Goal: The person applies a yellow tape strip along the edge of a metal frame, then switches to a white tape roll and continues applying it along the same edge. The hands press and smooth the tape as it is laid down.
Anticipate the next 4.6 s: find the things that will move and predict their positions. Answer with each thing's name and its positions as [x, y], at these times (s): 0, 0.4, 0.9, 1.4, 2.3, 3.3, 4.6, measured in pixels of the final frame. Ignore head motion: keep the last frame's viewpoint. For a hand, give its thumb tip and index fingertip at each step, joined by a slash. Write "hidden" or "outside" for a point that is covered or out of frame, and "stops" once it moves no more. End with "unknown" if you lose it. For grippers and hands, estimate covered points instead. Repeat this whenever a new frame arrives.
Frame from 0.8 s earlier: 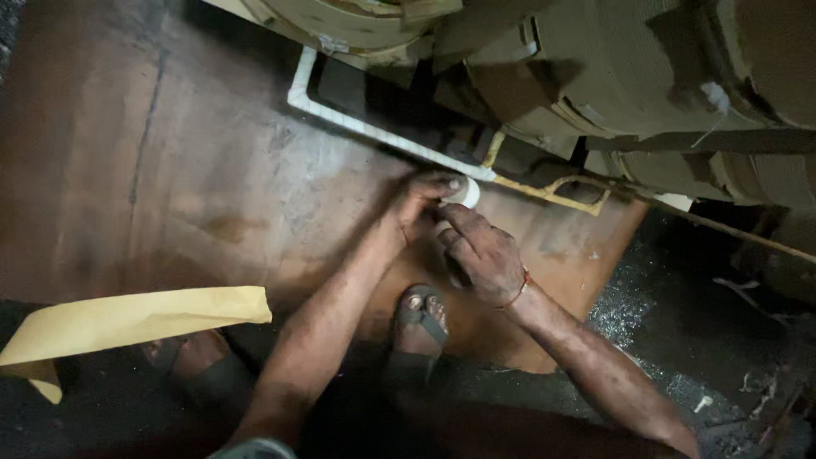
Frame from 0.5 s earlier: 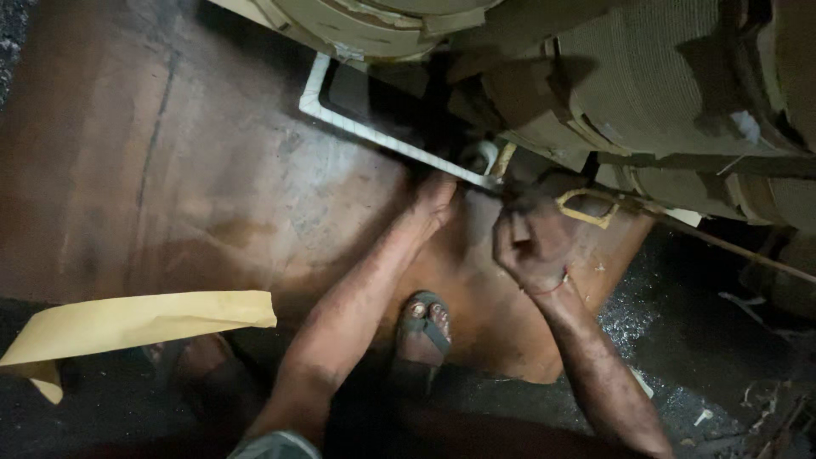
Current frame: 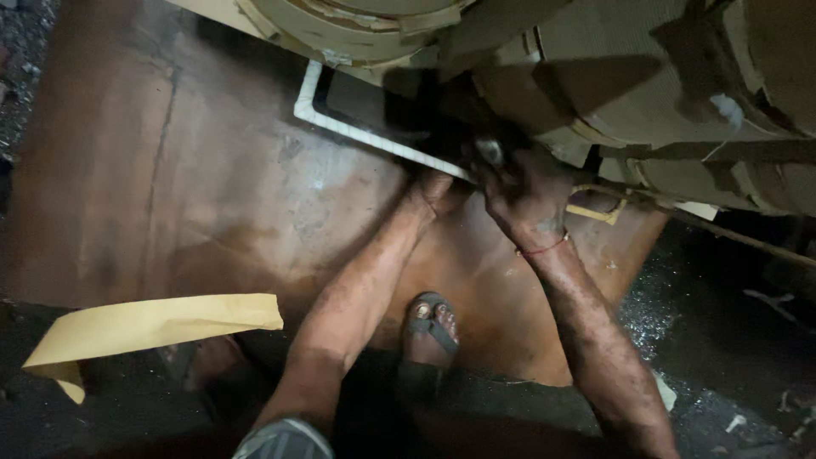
white tape roll: [490, 152] [505, 172] [507, 165] [513, 163] [480, 142] hidden [497, 139]
left hand: [472, 149]/[480, 132] [475, 183]/[475, 160] [495, 167]/[491, 147] [500, 157]/[509, 144] [454, 122]/[469, 113] [448, 127]/[468, 124] [461, 120]/[484, 113]
right hand: [485, 167]/[501, 138] [522, 191]/[521, 160] [519, 191]/[529, 154] [514, 180]/[529, 168] [493, 167]/[499, 148] [518, 185]/[498, 158] [514, 166]/[521, 159]

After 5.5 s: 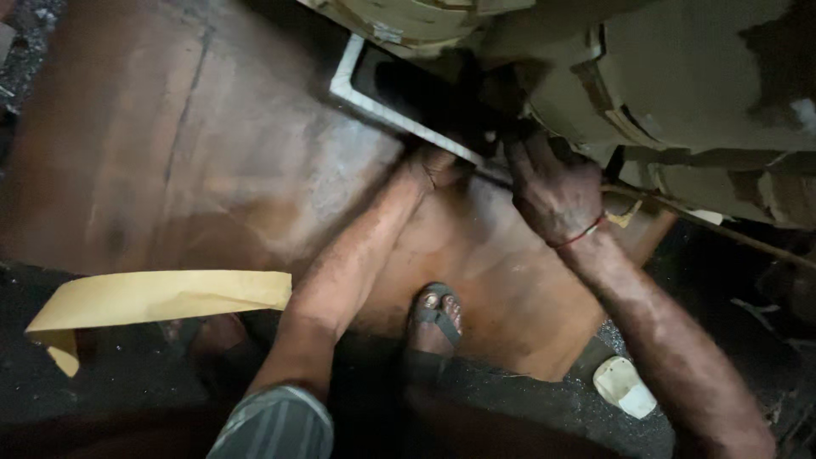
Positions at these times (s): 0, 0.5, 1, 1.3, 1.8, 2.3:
white tape roll: [539, 157] [557, 173] [574, 177] [547, 167] [516, 155] [489, 139]
left hand: [473, 117]/[491, 110] [504, 136]/[524, 127] [497, 140]/[510, 130] [526, 183]/[533, 172] [514, 168]/[518, 148] [485, 149]/[484, 121]
right hand: [526, 167]/[516, 140] [555, 189]/[570, 163] [575, 201]/[569, 164] [569, 199]/[566, 160] [560, 202]/[567, 161] [521, 169]/[507, 133]

